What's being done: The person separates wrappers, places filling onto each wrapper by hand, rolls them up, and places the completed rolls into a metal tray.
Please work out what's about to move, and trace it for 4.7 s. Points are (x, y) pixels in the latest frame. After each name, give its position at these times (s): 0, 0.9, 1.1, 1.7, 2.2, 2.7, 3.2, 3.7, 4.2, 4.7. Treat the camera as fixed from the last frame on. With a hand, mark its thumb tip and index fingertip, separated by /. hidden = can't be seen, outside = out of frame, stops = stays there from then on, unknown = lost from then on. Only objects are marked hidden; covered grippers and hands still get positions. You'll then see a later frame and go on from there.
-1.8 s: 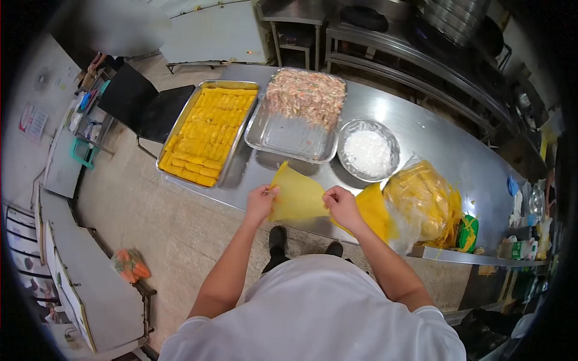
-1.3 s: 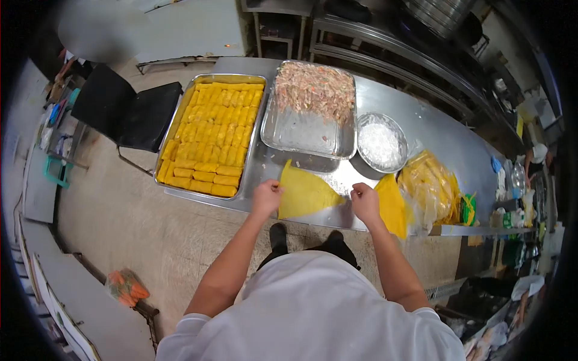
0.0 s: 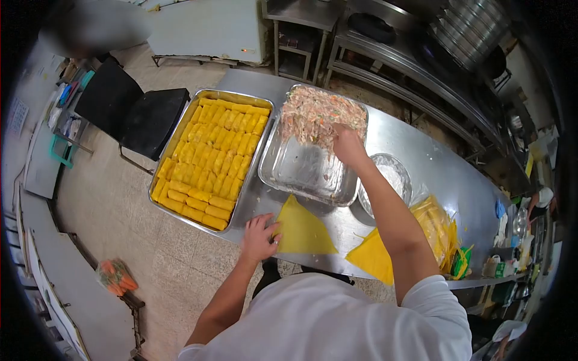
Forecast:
right hand: (336, 138)/(335, 130) (327, 126)/(332, 116) (319, 129)/(330, 121) (304, 177)/(308, 171) (335, 135)/(345, 134) (323, 176)/(327, 178) (329, 166)/(329, 168) (307, 191)/(311, 191) (312, 180)/(313, 181) (313, 198)/(316, 194)

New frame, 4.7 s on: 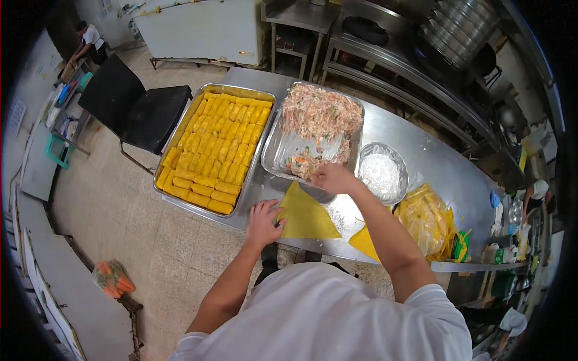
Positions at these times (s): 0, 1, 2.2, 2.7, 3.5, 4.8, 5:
left hand: (283, 221)/(282, 210) (284, 221)/(282, 210) (284, 220)/(282, 210) (282, 221)/(282, 210) (278, 218)/(276, 204) (291, 229)/(288, 222) (301, 233)/(302, 221)
right hand: (316, 181)/(318, 178) (305, 228)/(300, 225) (332, 196)/(327, 187) (313, 204)/(307, 203) (314, 213)/(311, 206) (322, 229)/(323, 228) (317, 230)/(318, 226)

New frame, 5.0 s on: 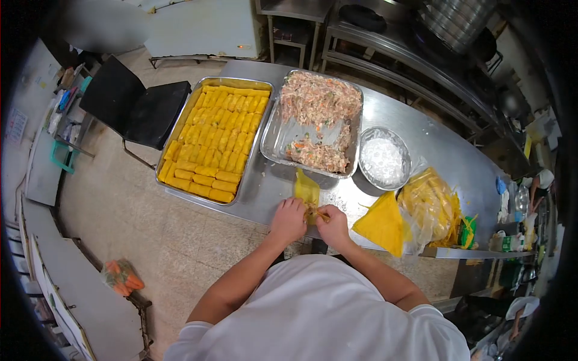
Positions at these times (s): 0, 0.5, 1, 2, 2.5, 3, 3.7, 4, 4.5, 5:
yellow triangular wrapper: (308, 199) (302, 199) (301, 199) (308, 211) (306, 211) (303, 209) (310, 205) stops
left hand: (303, 219)/(303, 208) (297, 223)/(299, 204) (294, 225)/(304, 199) (299, 227)/(301, 216) (301, 225)/(303, 218) (299, 221)/(302, 215) (305, 203)/(305, 197) (304, 217)/(309, 208) stops
right hand: (319, 216)/(320, 212) (309, 217)/(306, 209) (309, 223)/(305, 212) (312, 231)/(311, 224) (313, 228)/(311, 221) (310, 225)/(309, 217) (314, 218)/(313, 210) (315, 218)/(314, 209) (376, 177)/(374, 170) (377, 178)/(368, 169)

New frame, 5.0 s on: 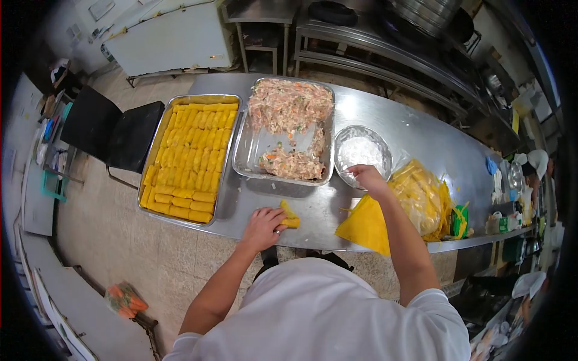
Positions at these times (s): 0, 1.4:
right hand: (356, 180)/(346, 172) (297, 228)/(291, 217)

